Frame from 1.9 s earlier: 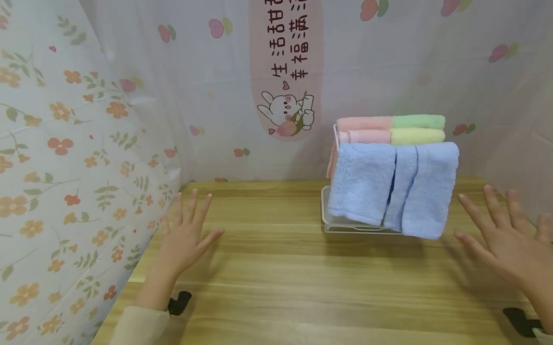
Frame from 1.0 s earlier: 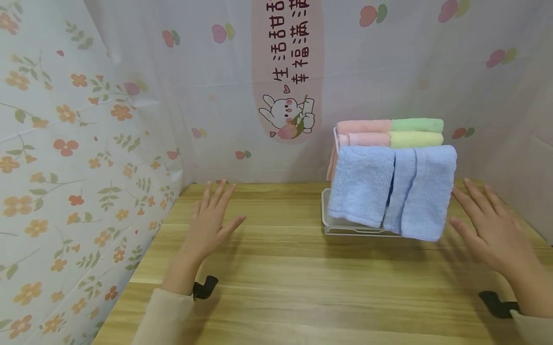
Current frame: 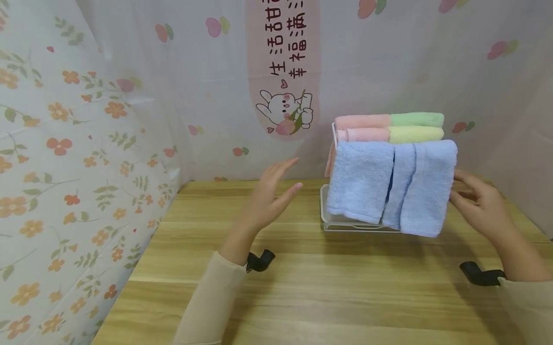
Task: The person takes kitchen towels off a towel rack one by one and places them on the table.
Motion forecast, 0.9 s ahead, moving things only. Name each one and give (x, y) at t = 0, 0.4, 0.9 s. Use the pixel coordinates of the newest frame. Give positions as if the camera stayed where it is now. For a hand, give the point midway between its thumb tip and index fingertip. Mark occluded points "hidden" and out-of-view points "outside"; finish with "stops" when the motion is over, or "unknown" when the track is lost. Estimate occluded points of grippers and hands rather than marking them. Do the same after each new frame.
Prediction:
left hand: (304, 171) (329, 157) (342, 160)

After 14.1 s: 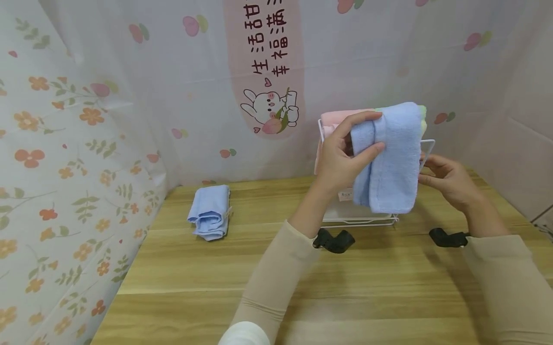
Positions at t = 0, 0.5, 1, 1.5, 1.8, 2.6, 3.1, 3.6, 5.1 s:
light blue towel: (389, 157) (370, 156) (361, 163) (354, 160) (328, 167) hidden hidden (244, 208) (239, 205)
left hand: (385, 129) (362, 130) (342, 138) (328, 141) (309, 141) (264, 162) (251, 175) (238, 182) (236, 176)

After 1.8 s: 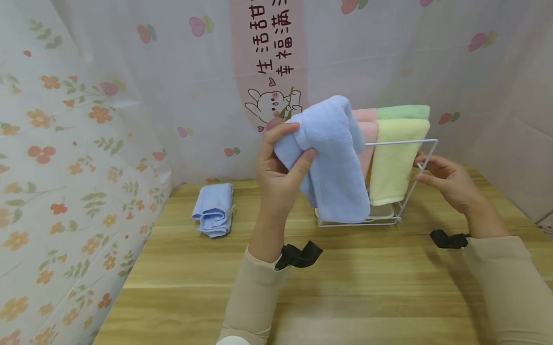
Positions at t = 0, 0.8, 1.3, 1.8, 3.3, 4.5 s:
light blue towel: (330, 159) hidden hidden (251, 197) (244, 200) (247, 204)
left hand: (312, 139) (268, 160) (255, 173) (242, 180) (240, 175) (241, 186)

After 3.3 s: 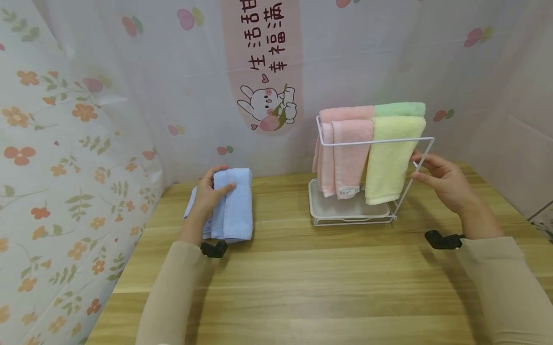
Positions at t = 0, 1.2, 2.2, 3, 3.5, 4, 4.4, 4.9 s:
left hand: (233, 174) (234, 186) (244, 170) (313, 126) (331, 124) (344, 128) stops

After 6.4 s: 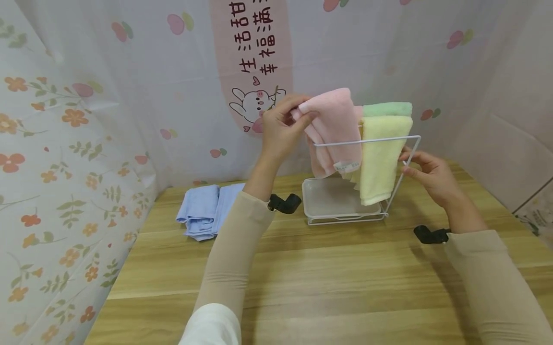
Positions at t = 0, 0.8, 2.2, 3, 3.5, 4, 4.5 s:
pink towel with white label: (333, 131) (301, 106) (251, 138) (266, 202) (269, 221) (268, 209) (270, 204)
left hand: (317, 105) (269, 95) (226, 119) (257, 172) (266, 190) (266, 180) (267, 175)

